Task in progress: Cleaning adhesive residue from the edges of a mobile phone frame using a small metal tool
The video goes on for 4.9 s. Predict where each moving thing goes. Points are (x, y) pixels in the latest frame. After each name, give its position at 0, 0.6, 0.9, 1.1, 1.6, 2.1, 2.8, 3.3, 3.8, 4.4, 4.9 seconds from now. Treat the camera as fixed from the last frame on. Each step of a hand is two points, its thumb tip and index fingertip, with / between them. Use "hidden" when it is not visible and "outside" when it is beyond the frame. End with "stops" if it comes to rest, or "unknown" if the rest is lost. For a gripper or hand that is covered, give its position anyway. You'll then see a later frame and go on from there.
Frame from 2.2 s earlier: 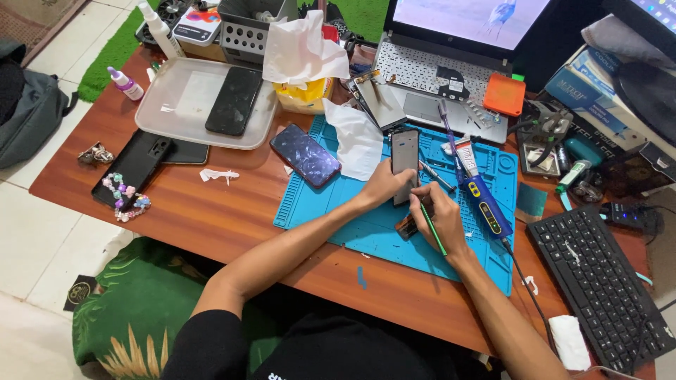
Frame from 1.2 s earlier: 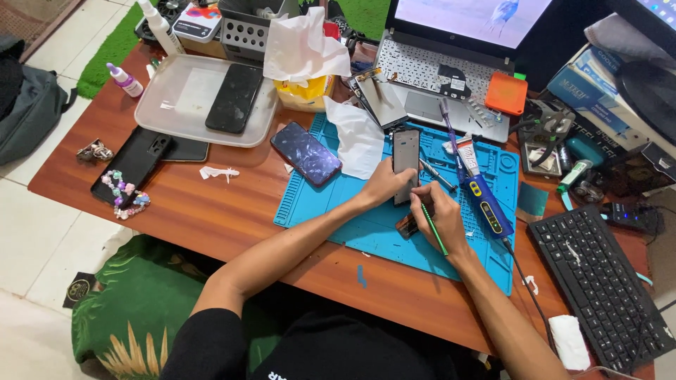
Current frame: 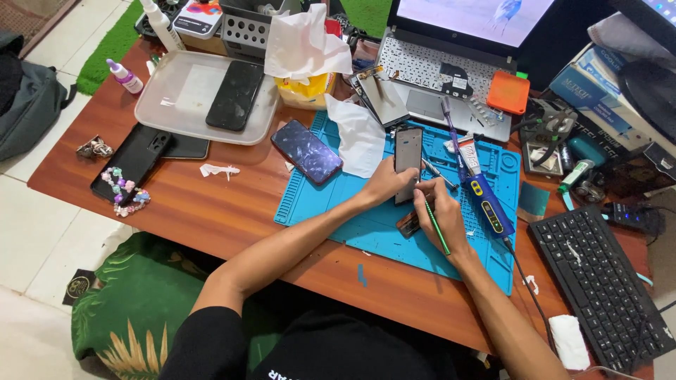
left hand: (424, 165)/(412, 171) (424, 168)/(416, 174) (427, 169)/(421, 169) (424, 175)/(422, 174) (420, 172)/(422, 164) (419, 173)/(417, 166) (422, 154)/(415, 148) (427, 162)/(424, 155) (424, 162)/(423, 168) (425, 161)/(411, 172) (425, 164)/(412, 173)
right hand: (416, 191)/(416, 189) (418, 189)/(418, 192) (419, 188)/(419, 191) (422, 186)/(420, 189) (431, 182)/(431, 175) (427, 184)/(433, 172) (425, 187)/(425, 185) (422, 189)/(422, 189) (418, 190)/(417, 189) stops

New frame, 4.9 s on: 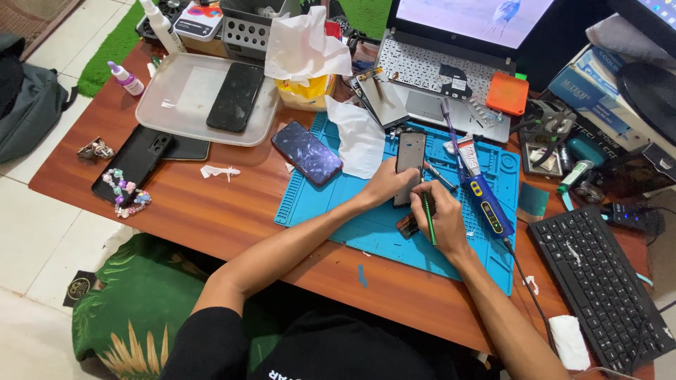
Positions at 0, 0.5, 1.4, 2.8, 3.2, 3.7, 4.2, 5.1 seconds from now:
green-handled metal scraping tool: (428, 214) (428, 214) (428, 215) (440, 218) (442, 217) (437, 217) stops
left hand: (424, 164)/(411, 174) (425, 167)/(415, 176) (424, 167)/(415, 176) (423, 165)/(417, 178) (421, 172)/(414, 185) (428, 160)/(421, 162) stops
right hand: (414, 193)/(414, 193) (412, 194)/(412, 193) (412, 193)/(413, 193) (430, 187)/(418, 187) (434, 184)/(422, 184) (427, 186)/(415, 188) (423, 188)/(411, 189) (420, 189)/(411, 191)

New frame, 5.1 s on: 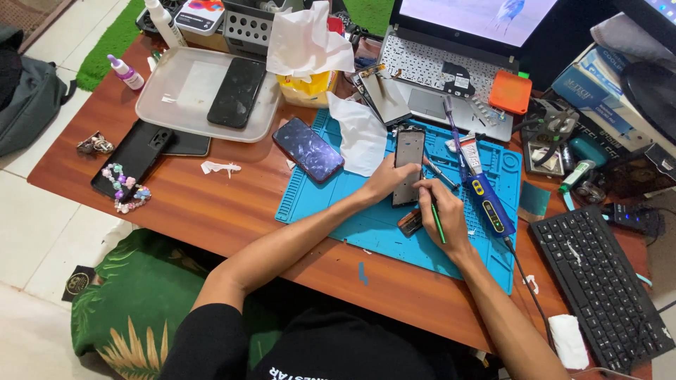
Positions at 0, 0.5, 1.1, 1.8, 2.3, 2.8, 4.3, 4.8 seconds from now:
left hand: (422, 161)/(425, 160) (425, 163)/(422, 162) (426, 163)/(418, 171) (425, 165)/(419, 170) (425, 164)/(416, 170) (425, 164)/(418, 169) (421, 175)/(418, 184) (422, 176)/(423, 181)

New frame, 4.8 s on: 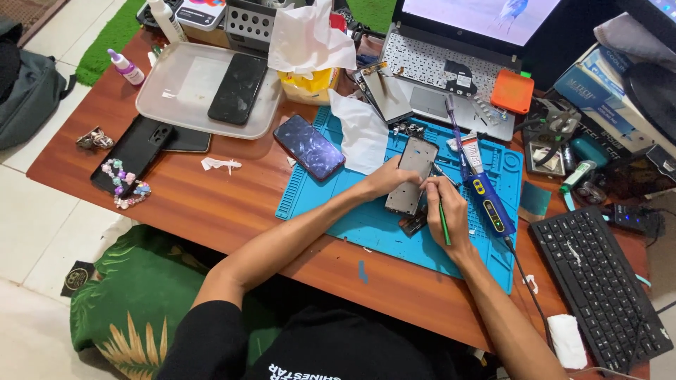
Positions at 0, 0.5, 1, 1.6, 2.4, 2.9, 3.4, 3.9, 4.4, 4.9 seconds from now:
left hand: (423, 175)/(424, 179) (420, 171)/(422, 176) (423, 168)/(425, 173) (423, 168)/(424, 174) (425, 165)/(421, 180) (425, 166)/(416, 181) (425, 168)/(414, 181) stops
right hand: (433, 181)/(421, 189) (430, 182)/(418, 190) (426, 183)/(415, 191) (424, 183)/(414, 191) (421, 184)/(414, 191) (420, 185)/(412, 192) stops

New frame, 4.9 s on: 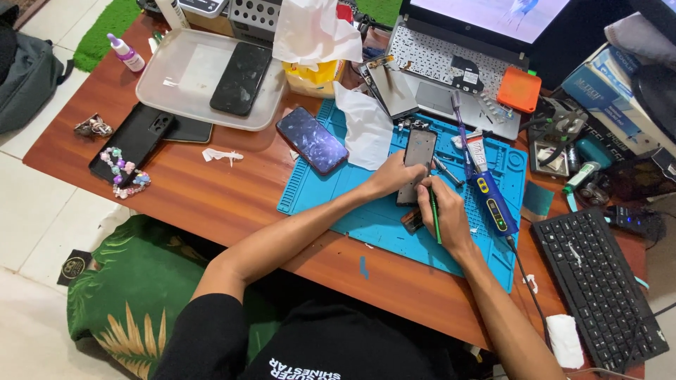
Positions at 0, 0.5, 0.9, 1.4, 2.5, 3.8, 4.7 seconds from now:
grey phone frame: (416, 167) (416, 167) (416, 167) (416, 167) (413, 162) (406, 155) (405, 149)
left hand: (428, 163)/(415, 174) (428, 164)/(416, 174) (427, 163)/(414, 174) (427, 167)/(416, 178) (433, 157)/(428, 157) (422, 154)/(426, 142) (430, 145)/(421, 136)

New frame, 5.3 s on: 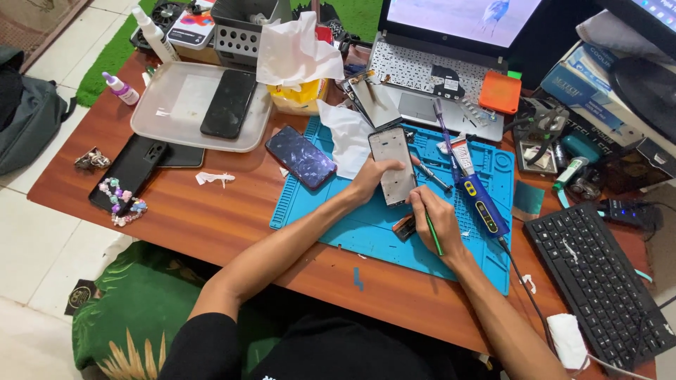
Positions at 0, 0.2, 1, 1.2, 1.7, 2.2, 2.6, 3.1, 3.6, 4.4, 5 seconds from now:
grey phone frame: (393, 166) (393, 161) (428, 169) (403, 188) (394, 227) (396, 188) (398, 198) (398, 170) (383, 161) (375, 154) (374, 155)
green-handled metal scraping tool: (431, 228) (433, 225) (466, 210) (453, 211) (444, 214) (452, 218) (440, 218) (435, 217) (428, 218) stops
left hand: (410, 163)/(412, 148) (414, 157)/(410, 145) (366, 128)/(428, 152) (407, 151)/(441, 194) (433, 215)/(443, 199) (416, 164)/(419, 173) (420, 177)/(423, 166) (411, 146)/(409, 145) (375, 133)/(392, 136) (372, 135)/(385, 126) (373, 135)/(386, 128)
right hand: (414, 191)/(405, 203) (418, 188)/(409, 198) (458, 178)/(465, 188) (438, 183)/(446, 191) (424, 187)/(430, 186) (446, 182)/(433, 179) (429, 187)/(431, 178) (418, 190)/(422, 192) (410, 194)/(412, 194) stops

